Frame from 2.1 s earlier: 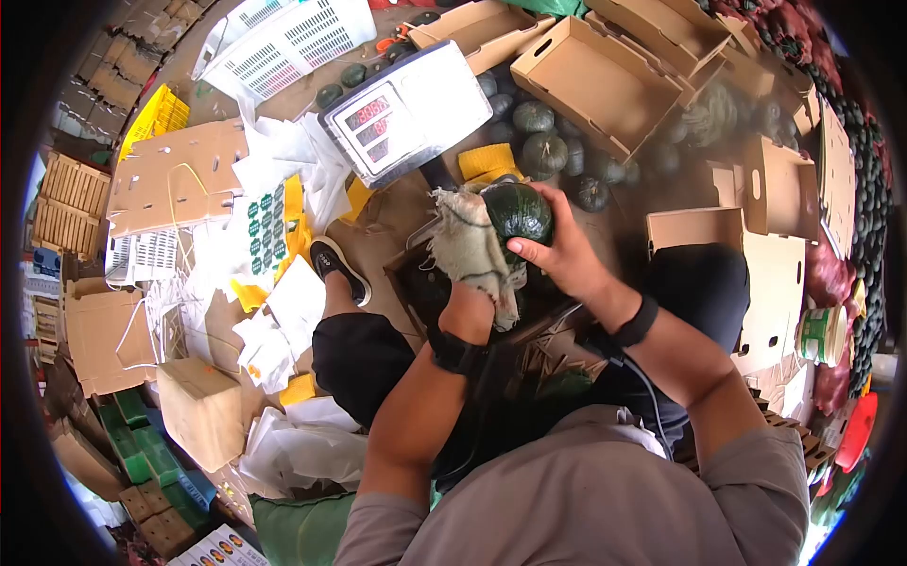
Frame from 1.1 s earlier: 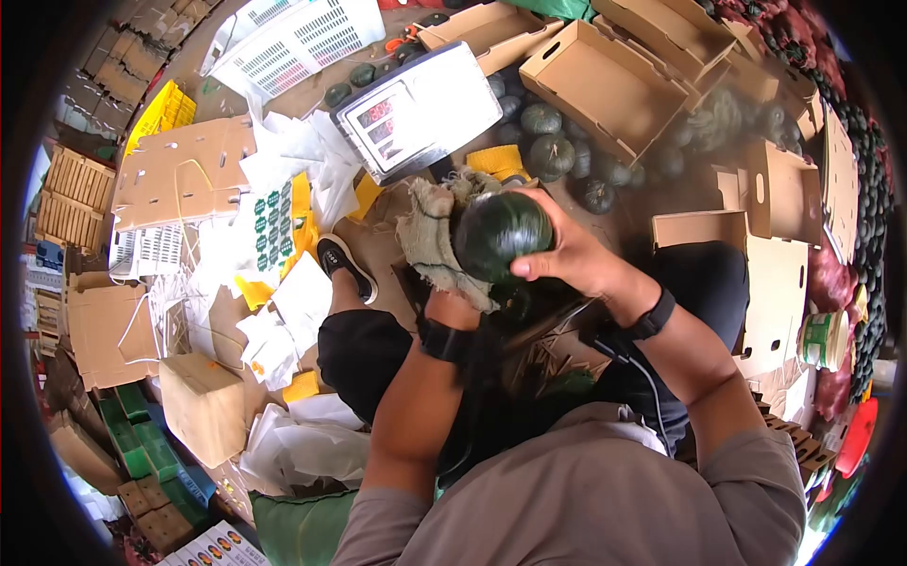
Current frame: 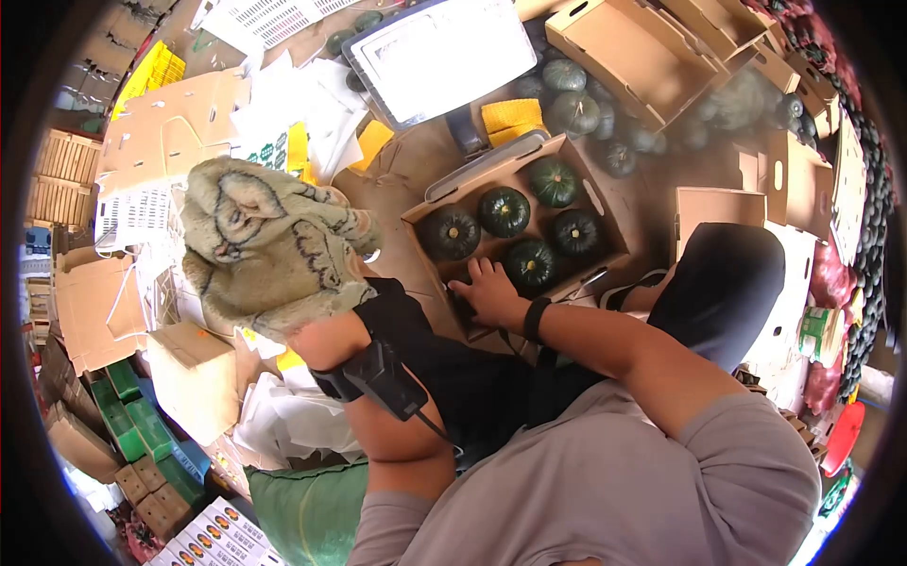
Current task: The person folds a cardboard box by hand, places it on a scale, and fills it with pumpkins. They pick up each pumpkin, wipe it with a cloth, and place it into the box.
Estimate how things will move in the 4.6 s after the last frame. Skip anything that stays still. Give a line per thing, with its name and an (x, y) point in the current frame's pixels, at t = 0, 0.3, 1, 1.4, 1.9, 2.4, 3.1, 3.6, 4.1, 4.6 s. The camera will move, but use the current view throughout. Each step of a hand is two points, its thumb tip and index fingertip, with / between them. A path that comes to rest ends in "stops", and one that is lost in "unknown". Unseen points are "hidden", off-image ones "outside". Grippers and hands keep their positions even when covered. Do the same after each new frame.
pale green patterned cloth: (269, 248) (341, 199) (560, 209) (530, 173) (498, 163) (504, 186) (496, 173) (519, 202) (376, 178) (255, 262)
dark green pumpkin: (466, 290) (533, 211) (600, 135) (585, 201) (577, 200) (565, 186) (575, 183) (564, 165) (502, 253) hidden
left hand: (253, 257)/(276, 233) (290, 185)/(325, 157) (557, 144)/(597, 142) (571, 161)/(582, 160) (560, 181)/(576, 164) (547, 153)/(564, 147) (547, 148)/(560, 129) (504, 143)/(545, 136) (311, 183)/(330, 157) (261, 287)/(273, 263)
right hand: (475, 313)/(455, 284) (573, 181)/(524, 175) (587, 150)/(614, 111) (573, 192)/(576, 151) (606, 193)/(580, 145) (594, 186)/(582, 145) (589, 217)/(587, 135) (559, 196)/(580, 141) (502, 289)/(492, 225) (444, 260)/(429, 219)

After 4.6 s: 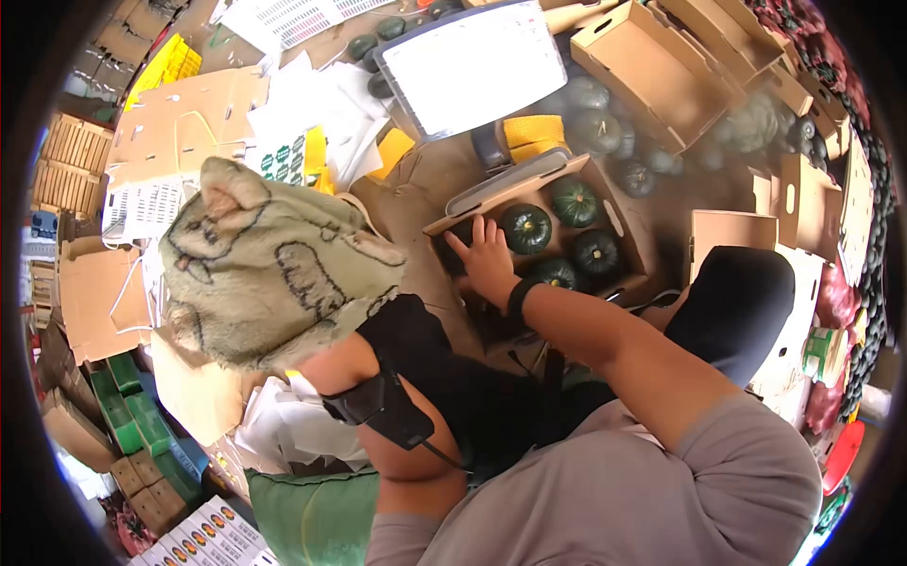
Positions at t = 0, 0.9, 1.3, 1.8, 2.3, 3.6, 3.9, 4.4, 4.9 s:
pale green patterned cloth: (272, 269) (553, 211) (506, 199) (513, 215) (490, 209) (471, 210) (457, 209) hidden hidden
dark green pumpkin: (526, 228) (526, 228) (526, 228) (526, 228) (526, 228) (526, 228) (526, 228) (526, 228) (510, 215)
dark green pumpkin: (465, 242) (628, 160) (597, 214) (601, 194) (601, 216) (570, 205) (555, 216) (474, 257) (465, 246)
left hand: (278, 295)/(291, 271) (590, 159)/(609, 149) (585, 168)/(603, 160) (571, 174)/(586, 158) (601, 208)/(601, 174) (542, 174)/(562, 163) (451, 176)/(468, 162) unknown
right hand: (464, 275)/(451, 233) (615, 184)/(642, 132) (614, 221)/(609, 165) (610, 221)/(637, 150) (633, 238)/(626, 164) (582, 247)/(598, 164) (569, 241)/(568, 178) (497, 290)/(489, 263) (552, 295)/(546, 299)

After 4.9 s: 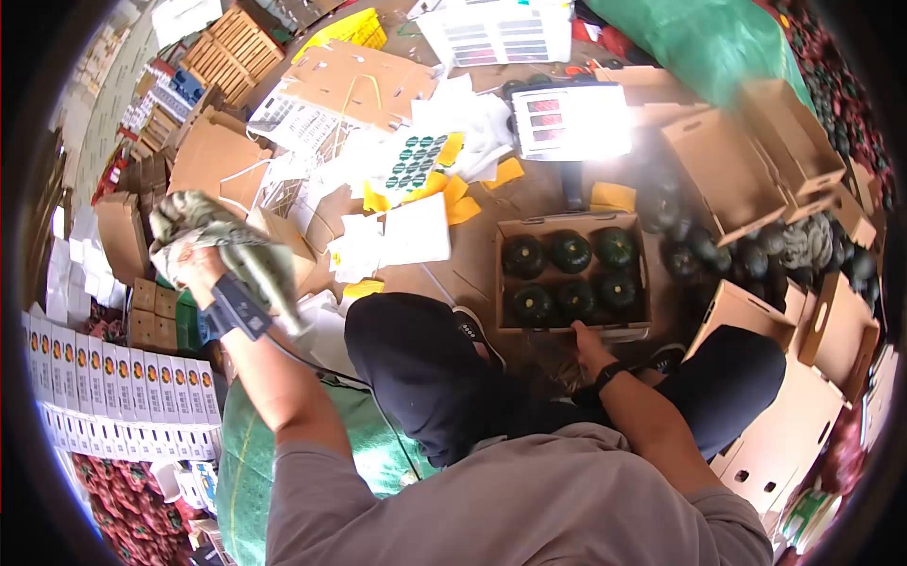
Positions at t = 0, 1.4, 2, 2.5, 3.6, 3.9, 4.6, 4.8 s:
pale green patterned cloth: (227, 255) (363, 190) (410, 167) (397, 155) (784, 239) stops
open cardboard box: (571, 276) (412, 219) stops
open cardboard box: (744, 314) (744, 314) (644, 243) (580, 290) (557, 283) stops
dark green pumpkin: hidden hidden hidden hidden (710, 331) (704, 317) (612, 240) (608, 241)
dark green pumpkin: hidden hidden hidden hidden hidden (733, 329) (722, 303) (637, 247)
left hand: (154, 227)/(161, 221) (289, 180)/(298, 165) (325, 129)/(342, 116) (340, 160)/(361, 133) (594, 299)/(593, 299) (612, 279)/(612, 280) (620, 262)/(617, 225) (649, 257)/(630, 232)
right hand: (572, 319)/(568, 324) (674, 300)/(700, 297) (629, 326)/(631, 312) (567, 295)/(585, 256) (726, 289)/(740, 282) (689, 326)/(708, 315) (724, 305)/(729, 299) (696, 266)/(710, 250)

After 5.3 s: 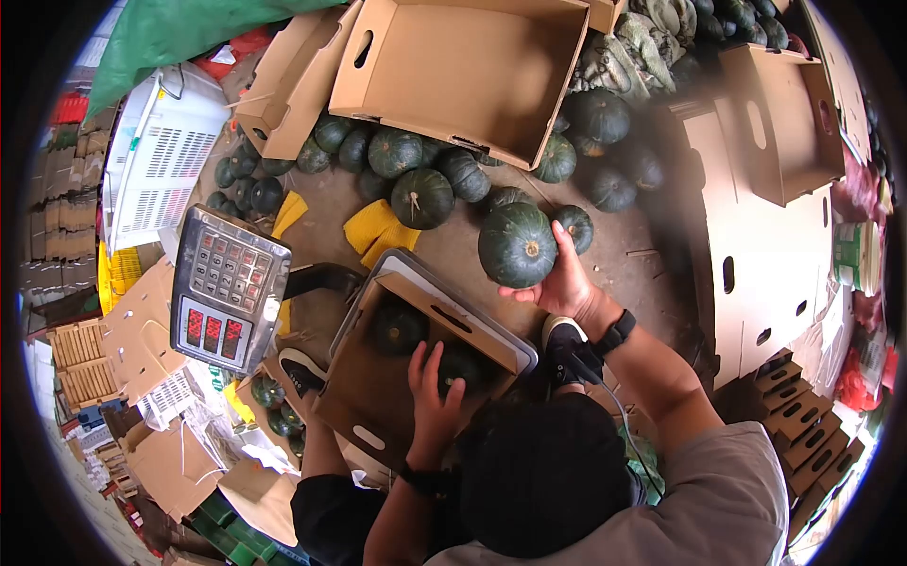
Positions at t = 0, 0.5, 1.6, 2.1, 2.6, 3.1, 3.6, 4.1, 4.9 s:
dark green pumpkin: (517, 245) (362, 374) (372, 366) stops
dark green pumpkin: (507, 202) (500, 210) (421, 407) stops
dark green pumpkin: (463, 174) (463, 174) (481, 189) (423, 386) (397, 434) stops
dark green pumpkin: (571, 229) (571, 229) (571, 229) (571, 229) (556, 226) (568, 282) (517, 281) (420, 345) (431, 334)
dark green pumpkin: (609, 187) (609, 187) (609, 187) (609, 187) (609, 187) (609, 187) (609, 187) (609, 187) (574, 243)
left hand: (464, 382)/(438, 343) (377, 376)/(351, 368) (416, 406)/(401, 389) (382, 395)/(400, 348) (417, 435)/(377, 421) (384, 438)/(338, 428) (400, 431)/(359, 415) (388, 437)/(349, 424) (443, 357)/(403, 322)
right hand: (552, 219)/(497, 241) (488, 230)/(495, 187) (488, 206)/(493, 163) (489, 325)/(468, 268) (554, 250)/(553, 207) (593, 262)/(538, 271) (549, 270)/(491, 268) (511, 263)/(506, 226) (594, 240)/(578, 228)

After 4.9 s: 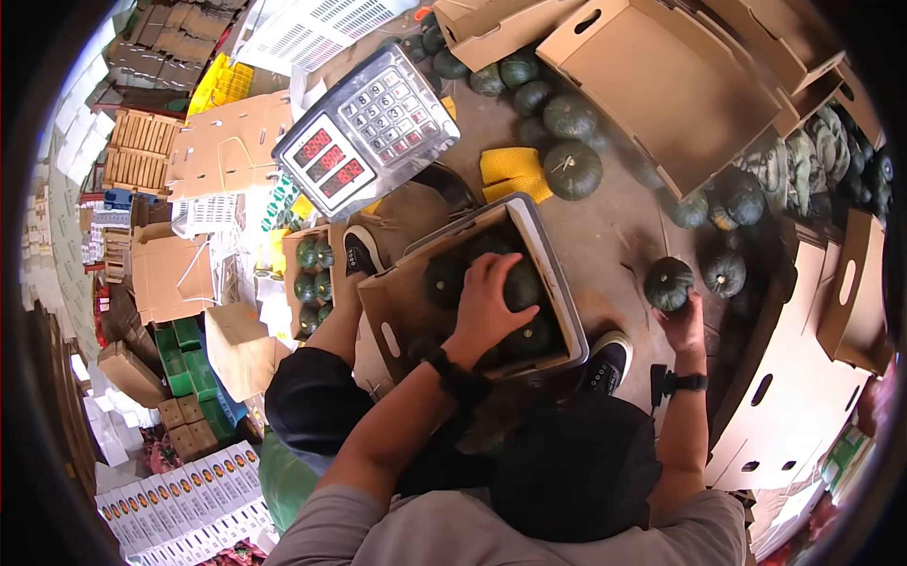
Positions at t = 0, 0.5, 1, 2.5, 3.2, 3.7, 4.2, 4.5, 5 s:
pale green patterned cloth: (787, 163) (787, 163) (787, 163) (859, 360) (293, 410) (275, 337) (393, 373) (369, 371) (321, 329)
dark green pumpkin: (516, 284) (429, 330) (626, 316) hidden hidden hidden hidden hidden hidden
dark green pumpkin: (669, 283) (490, 280) (503, 284) (503, 284) (490, 275) (482, 269) (386, 290) (378, 321) (351, 344)
left hand: (528, 306)/(514, 256) (384, 320)/(428, 306) (555, 378)/(536, 296) (400, 413)/(430, 382) (283, 424)/(327, 366) (309, 355)/(326, 308) (434, 351)/(428, 288) (418, 344)/(405, 287) (390, 331)/(374, 283)
right hand: (690, 289)/(679, 273) (499, 302)/(499, 245) (622, 340)/(635, 299) unknown

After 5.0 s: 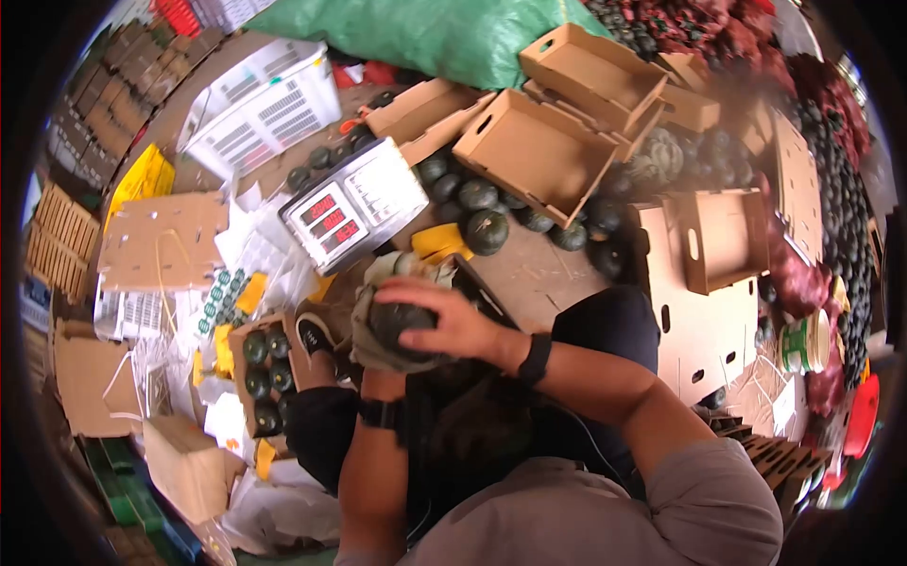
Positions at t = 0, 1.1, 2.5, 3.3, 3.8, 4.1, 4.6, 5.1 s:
pale green patterned cloth: (385, 304) (379, 327) (386, 333) (358, 311) (375, 311) (372, 312) (438, 317) (417, 313)
dark green pumpkin: (445, 299) (445, 299) (445, 299) (445, 299) (445, 299) (445, 299) (447, 278) (444, 293)
dark green pumpkin: (401, 324) (415, 327) (400, 302) hidden hidden hidden hidden hidden
left hand: (433, 303)/(415, 274) (410, 312)/(396, 294) (398, 305)/(383, 289) (394, 343)/(379, 323) (403, 341)/(392, 329) (386, 330)/(375, 320) (438, 325)/(428, 306) (429, 315)/(412, 293)
right hand: (402, 329)/(389, 287) (422, 356)/(405, 301) (402, 337)/(407, 288) (385, 357)/(374, 321) (414, 384)/(391, 364) (411, 377)/(393, 348) (417, 322)/(416, 277) (411, 307)/(406, 285)

